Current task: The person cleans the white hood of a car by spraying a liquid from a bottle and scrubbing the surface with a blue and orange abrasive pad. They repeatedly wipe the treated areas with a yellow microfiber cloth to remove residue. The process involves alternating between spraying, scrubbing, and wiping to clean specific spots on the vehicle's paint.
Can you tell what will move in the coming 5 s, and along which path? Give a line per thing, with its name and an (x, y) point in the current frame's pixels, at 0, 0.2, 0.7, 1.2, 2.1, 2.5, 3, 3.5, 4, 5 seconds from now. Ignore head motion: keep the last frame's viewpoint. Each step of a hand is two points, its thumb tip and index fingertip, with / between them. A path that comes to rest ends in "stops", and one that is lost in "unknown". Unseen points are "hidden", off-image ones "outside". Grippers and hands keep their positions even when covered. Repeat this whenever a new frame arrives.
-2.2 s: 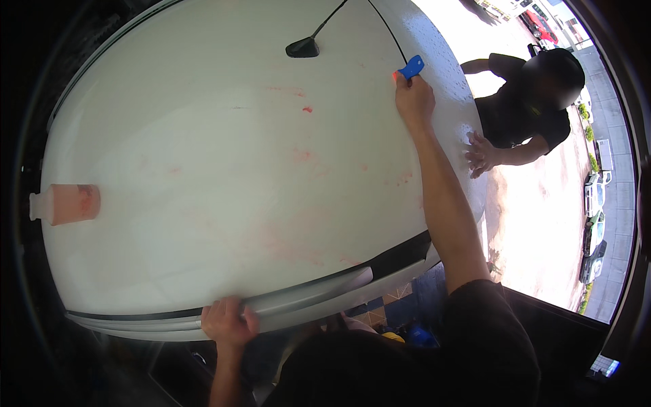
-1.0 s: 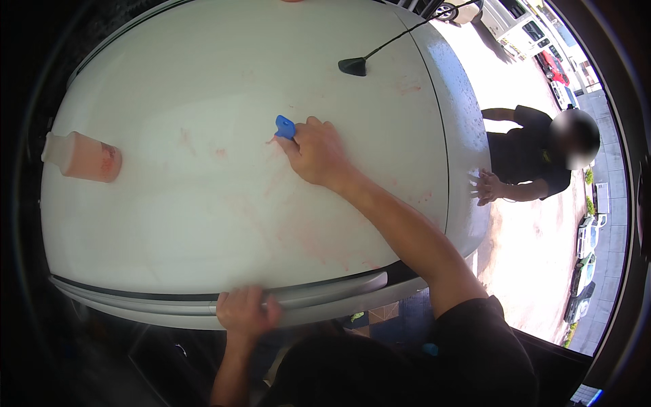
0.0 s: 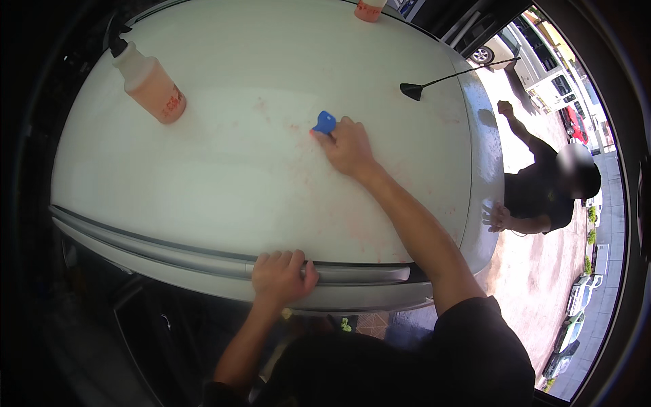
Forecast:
blue scraper with orange blade: (323, 124) (395, 98) (372, 121) (295, 131) (342, 55) (313, 172) (337, 177) (324, 188) (305, 218) (310, 157)
spray bottle of pink liquid with black trigger: (148, 83) (148, 83) (148, 83) (148, 83) (148, 83) (148, 83) (148, 83) (148, 83) (148, 83) outside
left hand: (306, 262)/(298, 265) (311, 259)/(302, 263) (201, 242)/(198, 249) (158, 239)/(158, 244) (163, 236)/(162, 239) (161, 242)/(161, 245) (161, 239)/(161, 241) (162, 242)/(162, 243) (162, 236)/(162, 237) outside
right hand: (344, 110)/(352, 119) (357, 115)/(367, 126) (358, 119)/(363, 118) (300, 131)/(306, 124) (336, 64)/(338, 62) (309, 169)/(300, 167) (330, 175)/(321, 174) (325, 193)/(317, 196) (308, 219)/(301, 220) (239, 151)/(278, 34)

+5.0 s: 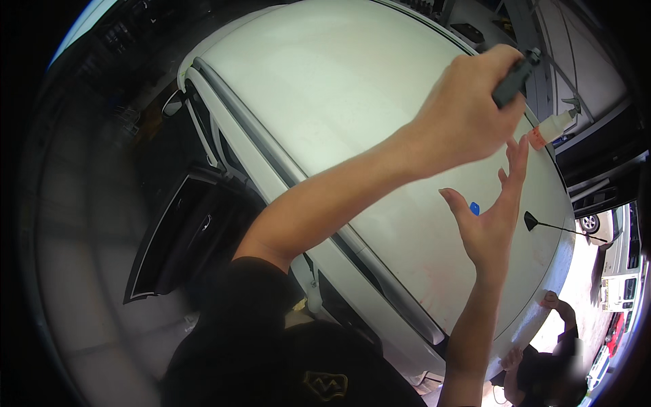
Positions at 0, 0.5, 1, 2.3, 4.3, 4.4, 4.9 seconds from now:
spray bottle of pink liquid with black trigger: (509, 94) (434, 373) (400, 333) (386, 309) (495, 251) (499, 258) (493, 264)
left hand: (518, 107)/(509, 80) (460, 354)/(482, 325) (359, 236)/(362, 210) (340, 138)/(313, 116) (476, 194)/(486, 181) (472, 201)/(484, 188) (445, 225)/(461, 206)
right hand: (458, 187)/(513, 148) (481, 350)/(488, 315) (402, 300)/(400, 302) (396, 258)/(390, 256) (515, 177)/(506, 190) (516, 185)/(507, 198) (503, 171)/(499, 179)

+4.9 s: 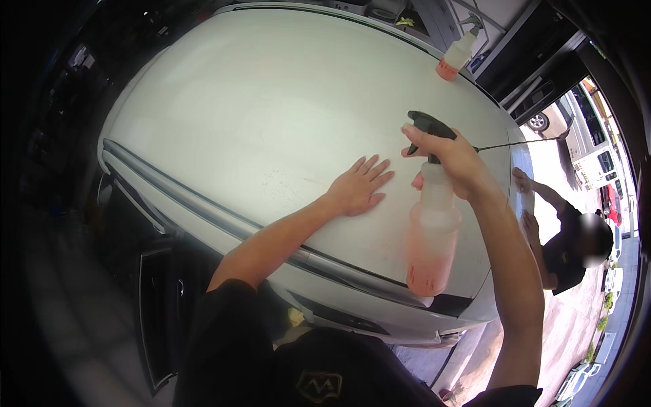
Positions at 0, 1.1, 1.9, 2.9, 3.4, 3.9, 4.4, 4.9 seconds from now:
blue scraper with orange blade: (398, 186) (398, 186) (424, 270) (367, 106) (369, 129) (374, 127) (371, 136) (370, 123)
spray bottle of pink liquid with black trigger: (433, 224) (263, 64) stops
left hand: (383, 196)/(391, 171) (279, 151)/(280, 127) (343, 171)/(346, 146) (274, 146)/(266, 122) stops
right hand: (407, 126)/(409, 134) (438, 231)/(451, 223) (424, 277)/(429, 269) (362, 107)/(364, 107) (368, 130)/(370, 131) (371, 128)/(372, 129) (369, 137)/(374, 142) (365, 133)/(370, 138)

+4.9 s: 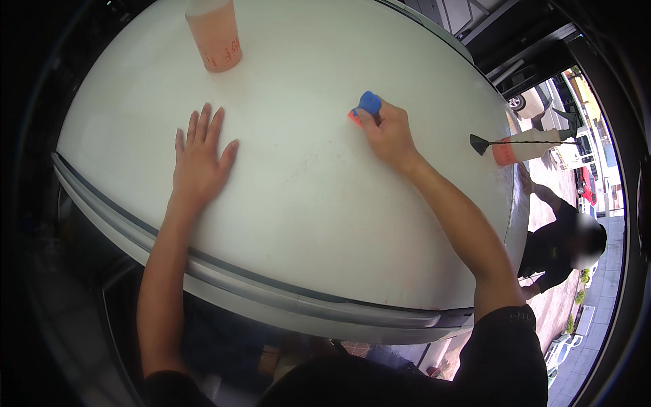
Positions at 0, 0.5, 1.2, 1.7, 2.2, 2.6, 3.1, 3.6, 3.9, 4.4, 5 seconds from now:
blue scraper with orange blade: (365, 108) (355, 106) (303, 60) (256, 83) (293, 48) (197, 108) (212, 75) (208, 73) (176, 107) (193, 134) (165, 117)
left hand: (231, 143)/(217, 111) (227, 146)/(214, 112) (222, 143)/(195, 118) (222, 142)/(196, 117) (245, 146)/(242, 112) (196, 171)/(163, 144) (170, 175)/(153, 148) (170, 176)/(173, 162) (166, 181)/(168, 169) (166, 181)/(169, 173) (164, 186)/(162, 184)
right hand: (357, 120)/(363, 128) (352, 113)/(357, 116) (298, 65)/(306, 69) (257, 89)/(260, 88) (286, 56)/(290, 61) (202, 116)/(208, 117) (207, 92)/(215, 93) (208, 77)/(219, 81) (178, 119)/(188, 116) (201, 127)/(204, 124) (169, 128)/(179, 124)

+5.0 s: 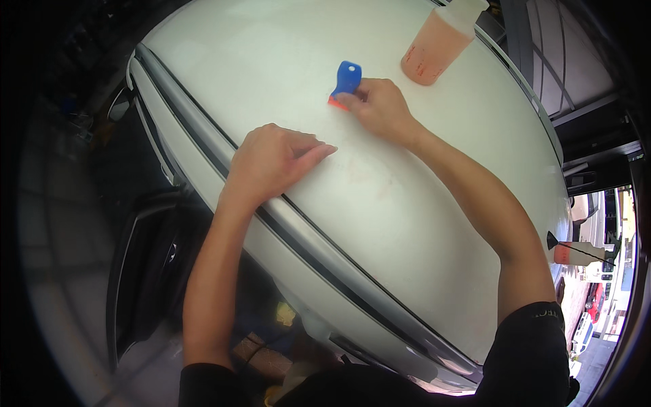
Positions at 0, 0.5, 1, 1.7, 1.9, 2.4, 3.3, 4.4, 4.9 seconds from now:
blue scraper with orange blade: (345, 83) (373, 55) (322, 62) (337, 148) (369, 113) (398, 257) (352, 149) (449, 195) (461, 198)
left hand: (320, 155)/(311, 151) (322, 144)/(302, 96) (322, 146)/(277, 88) (266, 123)/(275, 104) (266, 121)/(276, 102) (267, 153)/(285, 145) (281, 198)/(284, 201) (287, 204)/(290, 202) (286, 205)/(287, 202)
right hand: (342, 97)/(348, 99) (363, 72)/(370, 77) (319, 76)/(327, 74) (353, 139)/(354, 136) (355, 148)/(369, 150) (393, 258)/(397, 252) (354, 169)/(362, 162) (437, 204)/(439, 206) (449, 204)/(454, 210)

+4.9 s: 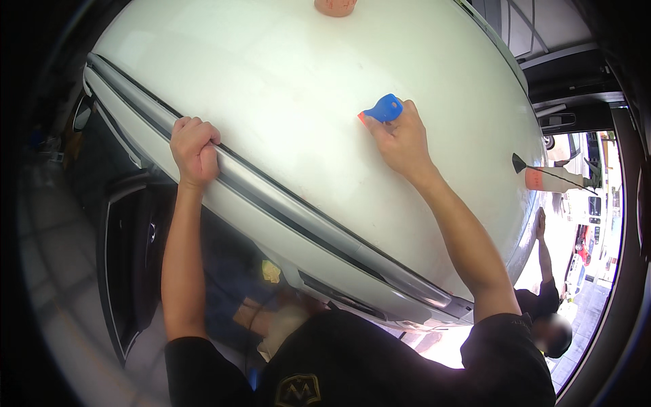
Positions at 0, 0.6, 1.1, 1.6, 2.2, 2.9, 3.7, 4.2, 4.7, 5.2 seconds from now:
blue scraper with orange blade: (381, 110) (449, 107) (399, 105) (379, 91) (367, 89) (350, 133) (481, 222) (378, 83) (354, 125) (327, 142)
left hand: (209, 147)/(210, 144) (207, 146)/(207, 143) (207, 145)/(208, 142) (207, 148)/(209, 144) (207, 147)/(209, 144) (212, 105)/(205, 91) (309, 65)/(302, 47) (273, 90)/(273, 64) (285, 102)/(274, 68) (294, 113)/(275, 67)
right hand: (368, 117)/(377, 124) (440, 102)/(440, 102) (388, 112)/(389, 104) (367, 98)/(372, 96) (354, 108)/(360, 107) (345, 142)/(351, 140) (471, 221)/(468, 223) (369, 97)/(368, 97) (344, 150)/(342, 145) (338, 136)/(343, 133)

